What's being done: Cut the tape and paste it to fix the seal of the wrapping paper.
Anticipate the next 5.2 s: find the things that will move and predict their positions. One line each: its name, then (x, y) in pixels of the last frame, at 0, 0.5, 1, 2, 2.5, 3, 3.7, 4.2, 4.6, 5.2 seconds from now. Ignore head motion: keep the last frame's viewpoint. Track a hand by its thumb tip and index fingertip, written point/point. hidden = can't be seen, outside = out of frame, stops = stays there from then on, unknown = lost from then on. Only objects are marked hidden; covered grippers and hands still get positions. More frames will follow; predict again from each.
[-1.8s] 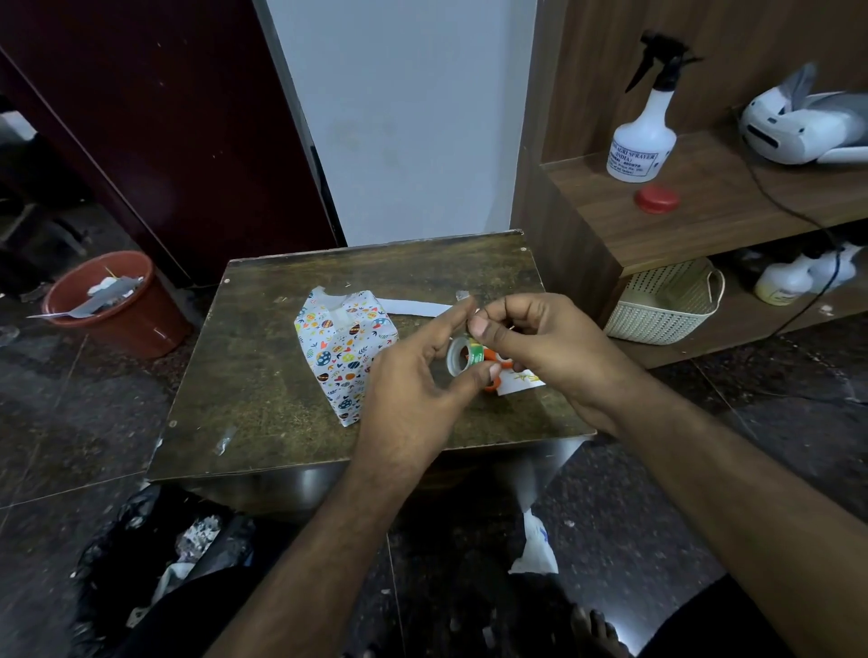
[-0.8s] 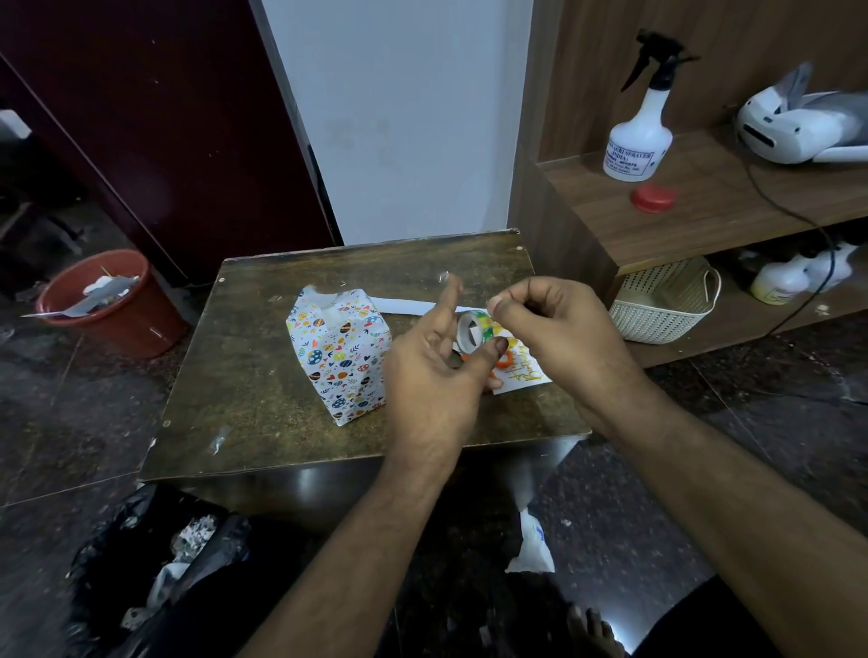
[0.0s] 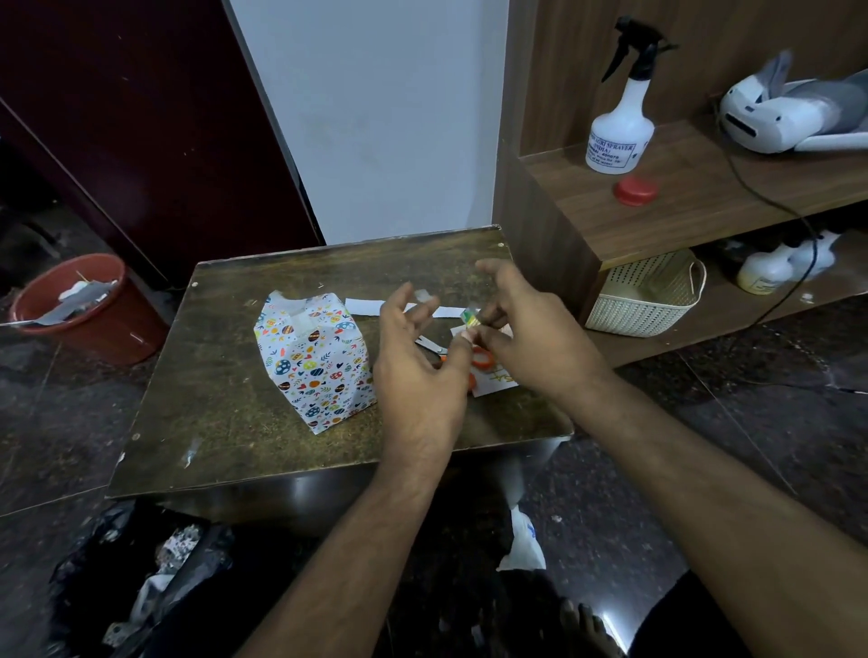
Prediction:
gift box in patterned wrapping paper: (315, 358) (315, 358) (315, 358) (315, 358) (308, 369) (311, 383) (315, 375) (309, 379) stops
small roll of clear tape: (471, 323) (463, 346) (452, 360) stops
left hand: (461, 333)/(415, 284) (405, 337)/(413, 305) (392, 349)/(407, 312) (259, 315)/(251, 300) (335, 377)/(291, 321) (319, 342)/(309, 332) (305, 338)/(306, 330) (305, 333)/(314, 326) (317, 324)/(326, 318) (326, 350)/(316, 323)
right hand: (470, 330)/(474, 263) (457, 313)/(445, 308) (423, 307)/(432, 330) (303, 350)/(327, 283) (313, 335)/(338, 279) (315, 334)/(332, 280) (322, 288)/(323, 305) (317, 298)/(330, 325) (322, 313)/(333, 326) (325, 323)/(340, 289)

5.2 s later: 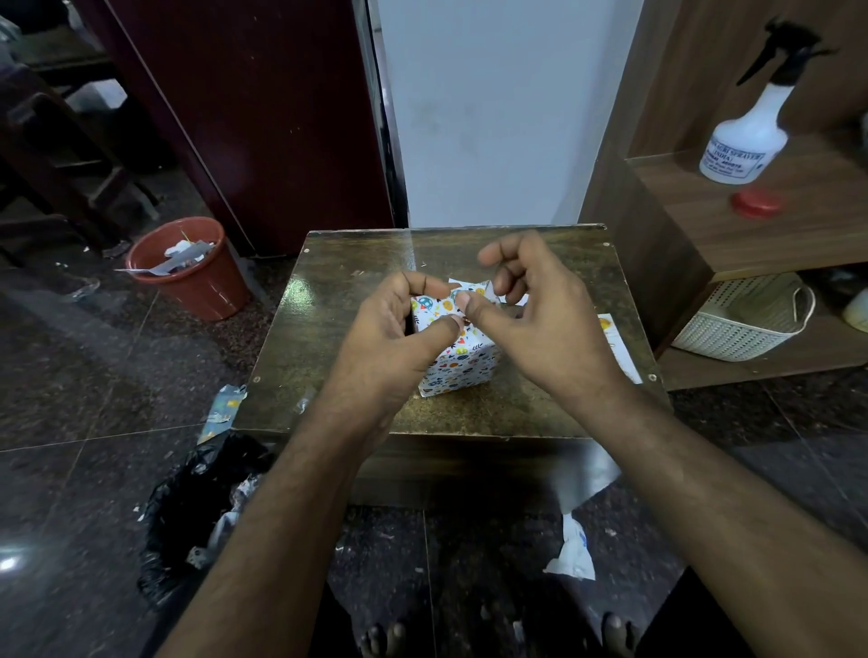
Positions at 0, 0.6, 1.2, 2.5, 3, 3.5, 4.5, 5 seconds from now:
gift box in patterned wrapping paper: (456, 342) (464, 336) (466, 317) (447, 302) (468, 294) stops
small roll of clear tape: hidden hidden hidden hidden (572, 337) (569, 334) (573, 302) (577, 315)
left hand: (465, 319)/(459, 293) (420, 272)/(423, 266) (418, 262)/(451, 262) (452, 322)/(396, 251) (470, 296)/(416, 227) (530, 286)/(521, 233) (618, 326)/(564, 252) (592, 338)/(576, 259)
right hand: (462, 295)/(482, 264) (505, 261)/(469, 286) (493, 277)/(487, 293) (487, 323)/(506, 264) (588, 303)/(574, 289) (561, 337)/(569, 325) (598, 296)/(574, 304) (600, 279)/(587, 300)

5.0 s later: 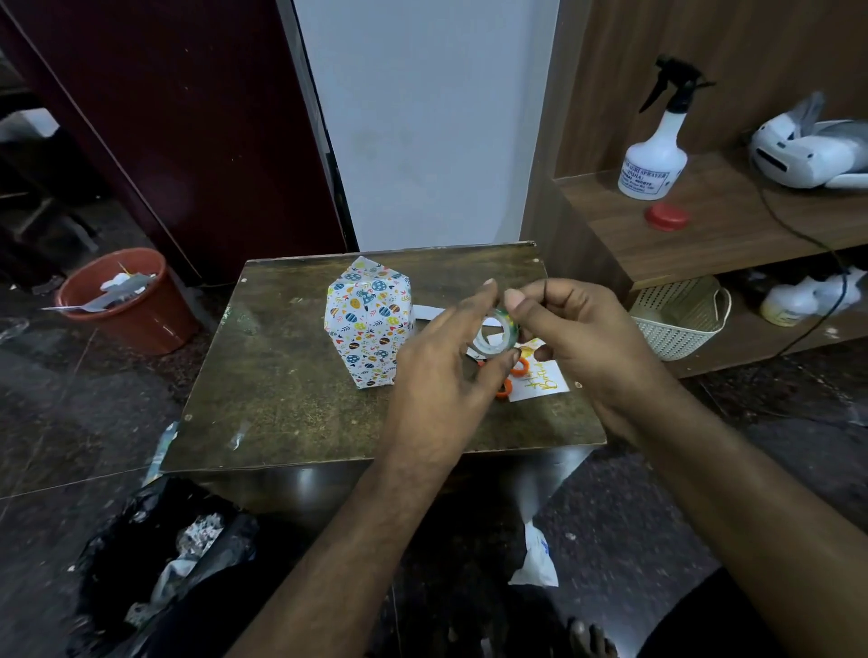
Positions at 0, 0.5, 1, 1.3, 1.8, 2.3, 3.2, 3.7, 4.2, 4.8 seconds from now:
small roll of clear tape: (494, 332) (511, 345) (510, 350) (509, 355) (487, 358) (478, 365) (442, 381) (446, 381) (450, 382) (443, 366)
orange-handled scissors: (507, 377) (507, 377) (507, 377) (507, 377) (507, 377) (495, 395) (486, 369) (499, 406) (511, 397) (500, 391)
left hand: (509, 353)/(488, 280) (525, 351)/(515, 343) (534, 348)/(507, 344) (531, 355)/(503, 302) (515, 356)/(502, 317) (507, 363)/(493, 321) (475, 377)/(462, 329) (474, 388)/(466, 328) (474, 394)/(474, 336) (469, 371)/(460, 316)
right hand: (511, 298)/(502, 317) (514, 290)/(510, 308) (513, 291)/(510, 308) (514, 292)/(513, 310) (516, 305)/(500, 308) (496, 370)/(490, 347) (493, 391)/(487, 352) (517, 428)/(481, 397) (520, 417)/(493, 399) (509, 419)/(489, 386)

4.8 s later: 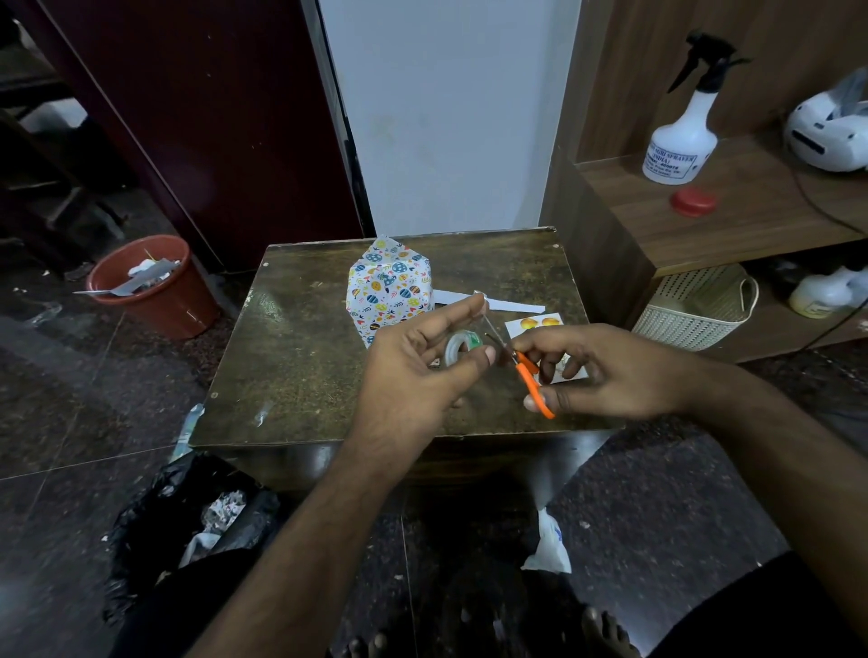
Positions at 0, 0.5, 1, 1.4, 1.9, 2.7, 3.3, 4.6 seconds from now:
small roll of clear tape: (462, 347) (466, 339) (466, 330) (466, 333) (469, 332) (459, 347) (466, 346) (462, 338)
orange-handled scissors: (522, 366) (515, 342) (515, 346) (525, 358) (510, 348) (520, 374) (525, 370) (515, 349)
left hand: (489, 352)/(480, 297) (487, 345)/(472, 292) (489, 337)/(473, 280) (492, 337)/(474, 281) (493, 337)/(475, 282) (487, 343)/(471, 294) (492, 349)/(482, 297) (486, 335)/(472, 288)
right hand: (528, 401)/(508, 369) (518, 376)/(509, 338) (518, 379)/(510, 356) (529, 382)/(515, 368) (507, 355)/(504, 325) (533, 400)/(513, 382) (535, 392)/(516, 380) (516, 363)/(513, 323)

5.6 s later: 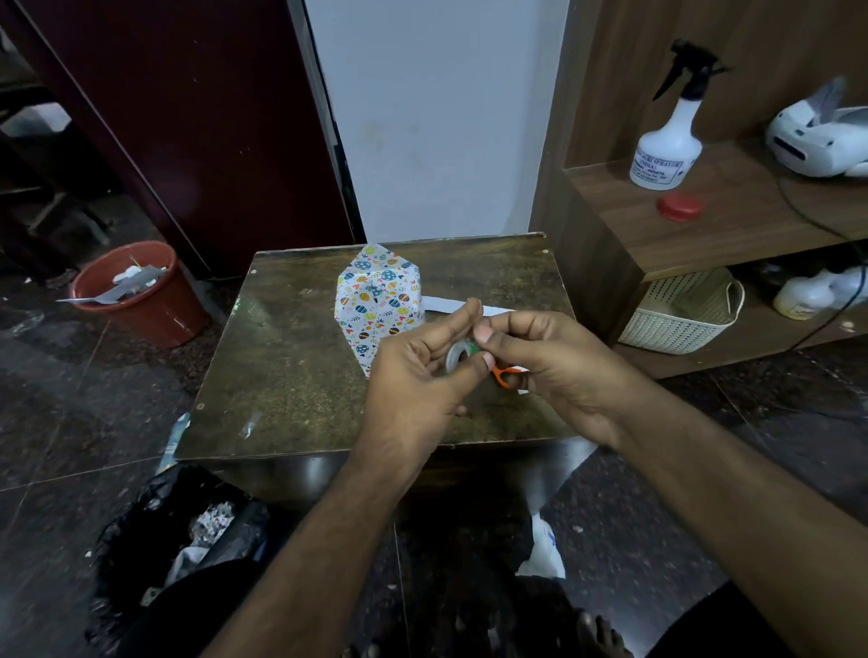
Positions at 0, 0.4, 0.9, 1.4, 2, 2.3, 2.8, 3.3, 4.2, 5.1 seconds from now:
gift box in patterned wrapping paper: (377, 303) (377, 303) (377, 303) (377, 303) (377, 303) (377, 303) (377, 303) (377, 303) (378, 304) (412, 355)
small roll of clear tape: (462, 357) (477, 352) (492, 328) (513, 324) (509, 324) (508, 338) (507, 359) stops
left hand: (485, 356)/(472, 302) (504, 358)/(474, 297) (522, 327)/(466, 255) (539, 326)/(476, 263) (526, 346)/(485, 272) (533, 345)/(463, 276) (498, 351)/(453, 297) (451, 345)/(407, 282) (371, 312)/(357, 255) (405, 315)/(400, 302)
right hand: (471, 329)/(462, 340) (490, 322)/(485, 334) (527, 296)/(521, 304) (536, 291)/(533, 303) (510, 311)/(529, 279) (517, 352)/(509, 304) (509, 292)/(502, 302) (447, 293)/(449, 307) (383, 319)/(426, 220) (412, 311)/(426, 239)

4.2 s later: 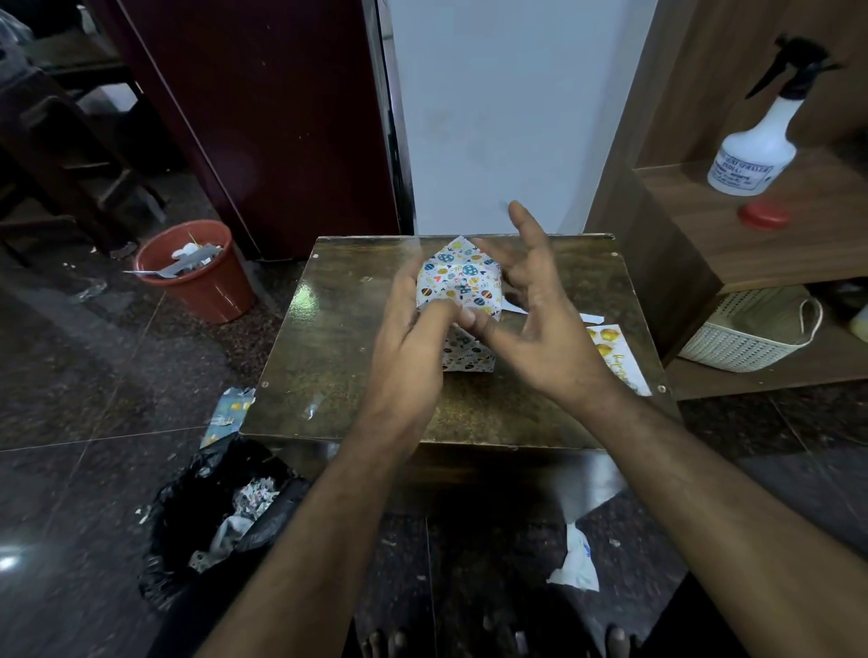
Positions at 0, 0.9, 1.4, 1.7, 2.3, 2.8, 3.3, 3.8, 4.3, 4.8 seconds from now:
gift box in patterned wrapping paper: (460, 298) (487, 352) (494, 350) (497, 352) (506, 350) (505, 348) (504, 349) (504, 345) (492, 345) (471, 336)
left hand: (456, 306)/(440, 247) (487, 312)/(482, 297) (483, 316)/(479, 280) (487, 313)/(494, 301) (485, 302)/(500, 318) (480, 302)/(492, 319) (481, 301)/(488, 321) (471, 277)/(476, 288) (499, 311)/(473, 284) (492, 367)/(489, 297)
right hand: (460, 314)/(512, 215) (492, 308)/(512, 234) (536, 274)/(501, 294) (533, 277)/(504, 295) (531, 290)/(507, 297) (527, 290)/(515, 271) (522, 310)/(498, 298) (497, 377)/(513, 263) (502, 310)/(529, 251) (480, 328)/(489, 298)

